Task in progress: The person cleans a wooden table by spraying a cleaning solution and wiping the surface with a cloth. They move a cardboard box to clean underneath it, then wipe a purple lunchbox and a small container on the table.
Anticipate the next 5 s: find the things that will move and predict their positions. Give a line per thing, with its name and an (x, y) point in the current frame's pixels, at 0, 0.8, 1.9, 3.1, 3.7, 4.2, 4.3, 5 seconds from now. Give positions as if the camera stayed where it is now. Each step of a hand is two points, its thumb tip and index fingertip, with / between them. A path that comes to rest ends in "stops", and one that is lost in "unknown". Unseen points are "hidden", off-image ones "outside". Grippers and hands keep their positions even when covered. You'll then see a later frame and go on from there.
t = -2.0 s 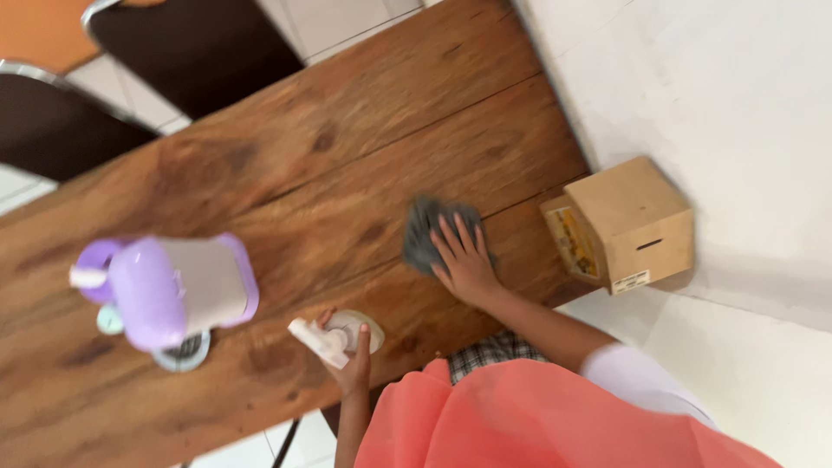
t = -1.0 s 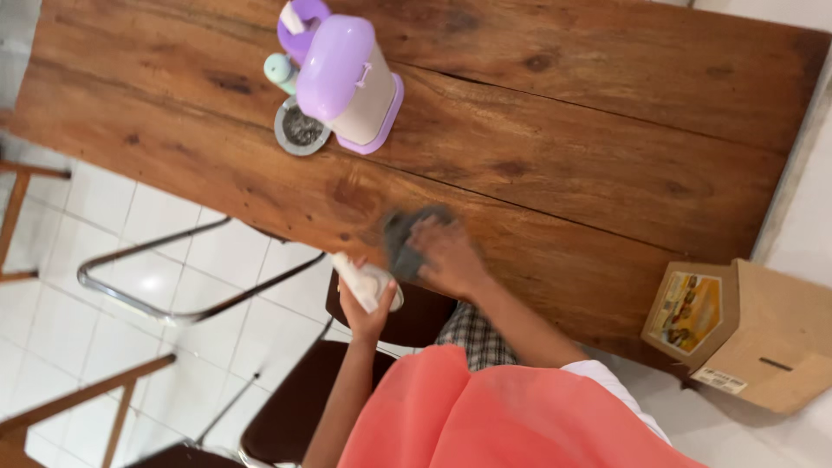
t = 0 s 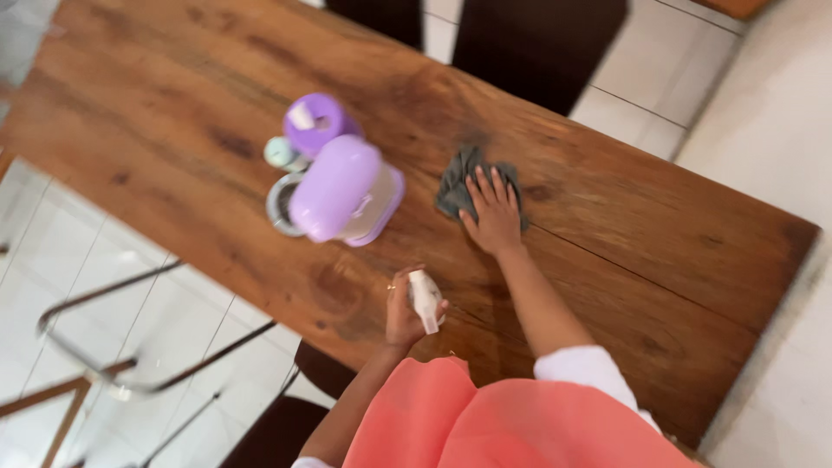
dark grey cloth: (473, 185) (738, 221) (581, 276) (588, 335) (602, 462) (612, 450) (614, 443) (608, 370)
white spray bottle: (424, 299) (494, 267) (499, 255) stops
house-shaped cardboard box: outside outside outside outside outside (729, 456) (731, 445) (775, 381)
left hand: (447, 302)/(421, 269) (512, 278)/(497, 242) (459, 296)/(438, 251) (471, 349)/(455, 302) (662, 461)/(657, 384) (705, 434)/(696, 356) (704, 424)/(695, 344) (713, 339)/(719, 273)
right hand: (463, 212)/(472, 177) (702, 228)/(746, 220) (546, 294)/(582, 276) (552, 354)/(581, 333) outside (620, 457)/outside (622, 446)/(701, 459) (580, 387)/(628, 378)

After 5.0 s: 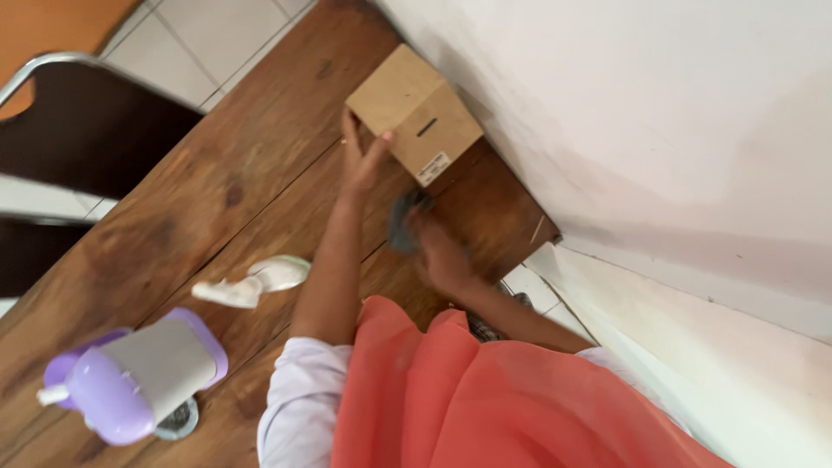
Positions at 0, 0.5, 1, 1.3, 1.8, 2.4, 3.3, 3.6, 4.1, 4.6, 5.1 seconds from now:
dark grey cloth: (408, 221) (461, 205) (526, 262) (440, 254) (475, 204) (495, 223) (528, 226) (529, 220) (463, 272) (442, 304) (405, 213)
left hand: (389, 136)/(350, 103) (377, 156)/(340, 128) (394, 278)/(372, 255) (392, 282)/(372, 259) (391, 284)/(380, 261) (392, 279)/(379, 257) (394, 278)/(381, 256) (389, 277)/(382, 256) (403, 289)/(391, 268) (348, 364)/(322, 356) (351, 364)/(325, 356)
right hand: (420, 248)/(416, 210) (450, 236)/(458, 202) (523, 287)/(530, 263) (445, 292)/(444, 265) (452, 211)/(454, 186) (471, 244)/(479, 214) (504, 251)/(520, 222) (499, 231)/(518, 202) (462, 303)/(451, 270) (435, 331)/(422, 302) (388, 229)/(387, 198)

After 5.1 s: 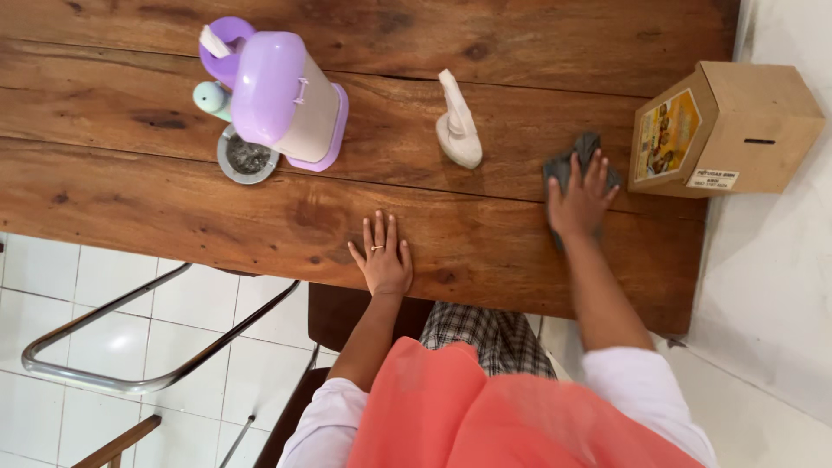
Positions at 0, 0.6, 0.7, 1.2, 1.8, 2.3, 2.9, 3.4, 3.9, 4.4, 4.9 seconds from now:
dark grey cloth: (578, 178) (543, 187) (583, 200) (560, 223) (613, 212) (527, 234) (672, 257) (625, 259) (572, 194) (590, 41) (571, 68)
left hand: (403, 241)/(392, 214) (402, 232)/(390, 205) (402, 230)/(390, 204) (418, 218)/(389, 199) (419, 216)/(390, 196) (413, 213)/(385, 192) (413, 212)/(383, 192) (419, 210)/(391, 189) (466, 208)/(430, 168) (476, 171)/(432, 123) (474, 179)/(431, 127)
right hand: (553, 176)/(577, 153) (524, 208)/(533, 183) (559, 215)/(574, 190) (554, 227)/(564, 206) (589, 229)/(610, 207) (492, 247)/(509, 216) (644, 261)/(669, 248) (606, 270)/(624, 254) (533, 207)/(548, 175) (554, 49)/(574, 19) (536, 81)/(554, 50)

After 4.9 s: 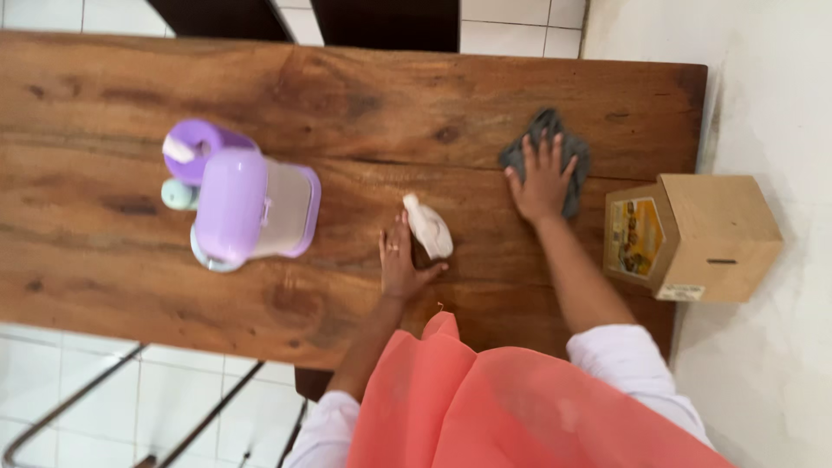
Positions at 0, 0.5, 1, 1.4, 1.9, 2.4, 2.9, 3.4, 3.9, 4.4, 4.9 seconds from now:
dark grey cloth: (545, 156) (503, 301) (385, 325) (406, 272) (366, 164) (348, 287) (414, 299) (430, 327) (414, 308) (502, 318) (451, 298)
left hand: (447, 267)/(402, 216) (466, 345)/(434, 304) (390, 329)/(366, 307) (436, 272)/(416, 245) (391, 161)/(368, 138) (370, 290)/(352, 268) (443, 308)/(420, 282) (457, 341)/(442, 308) (441, 308)/(412, 286) (529, 337)/(521, 301) (477, 298)/(458, 273)
right hand: (510, 167)/(528, 136) (485, 318)/(481, 293) (527, 291)/(529, 265) (532, 282)/(540, 250) (525, 275)/(534, 244) (530, 274)/(539, 242) (536, 272)/(546, 240) (560, 319)/(564, 284) (578, 352)/(614, 320) (579, 349)/(612, 318) (637, 357)/(647, 346)

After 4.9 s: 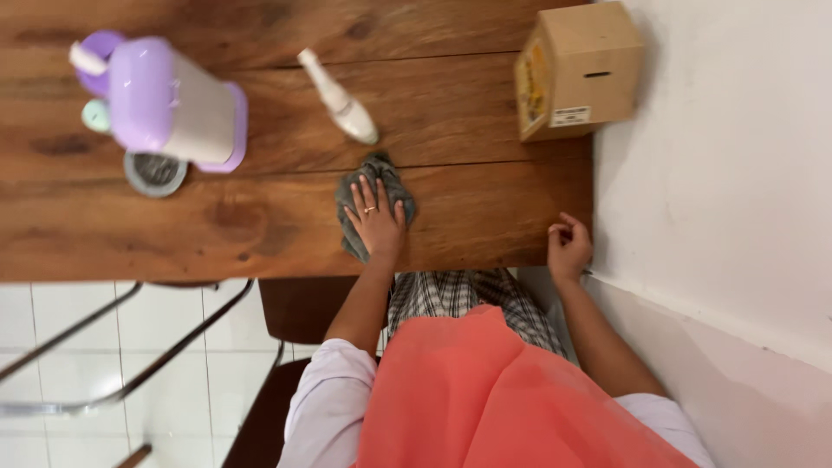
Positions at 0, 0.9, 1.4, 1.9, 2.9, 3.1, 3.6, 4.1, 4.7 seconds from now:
dark grey cloth: (374, 204) (513, 238) (319, 250) (293, 251) (309, 216) (374, 209) (277, 254) (464, 210) (462, 135)
left hand: (399, 200)/(377, 179) (520, 264)/(538, 243) (342, 246)/(318, 231) (307, 231)/(275, 239) (339, 208)/(299, 194) (406, 215)/(385, 186) (297, 241)/(270, 230) (415, 188)/(449, 181) (370, 183)/(327, 162)
right hand: (554, 224)/(562, 212) (562, 246)/(553, 256) (479, 207)/(479, 211) (412, 245)/(411, 195) (424, 243)/(415, 190) (422, 243)/(415, 190) (424, 240)/(410, 195) (444, 193)/(440, 170) (442, 167)/(451, 130)

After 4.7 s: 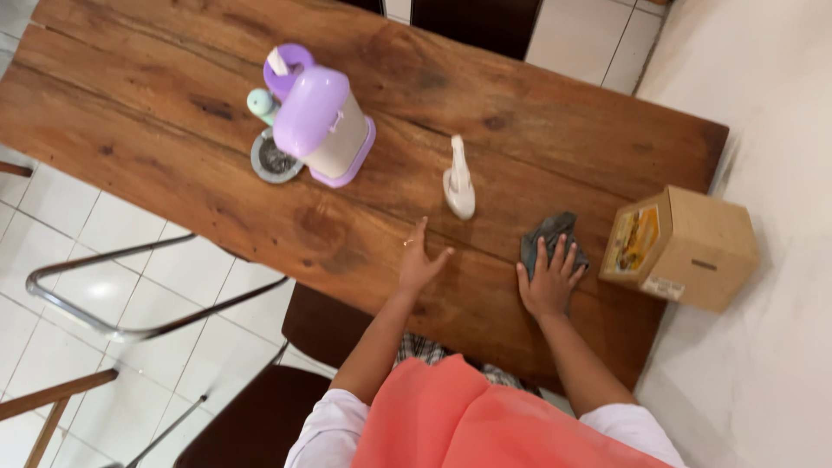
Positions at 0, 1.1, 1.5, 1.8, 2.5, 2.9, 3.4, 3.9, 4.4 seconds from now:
dark grey cloth: (551, 247) (402, 208) (471, 113) (401, 180) (559, 209) (520, 269) (438, 211) (434, 305) (455, 320)
white spray bottle: (459, 183) (328, 220) (315, 226) (318, 234) (316, 236) (322, 232) (327, 244) (298, 305) (251, 409)
left hand: (452, 249)/(423, 215) (359, 227)/(320, 205) (345, 233)/(305, 208) (350, 242)/(311, 215) (352, 246)/(306, 223) (357, 246)/(321, 230) (355, 260)/(327, 236) (328, 327)/(294, 296) (285, 423)/(247, 397)
right hand: (520, 264)/(543, 237) (389, 236)/(386, 210) (449, 125)/(457, 103) (387, 202)/(392, 171) (528, 224)/(550, 202) (498, 293)/(513, 260) (411, 232)/(426, 202) (416, 335)/(419, 299) (442, 356)/(439, 323)

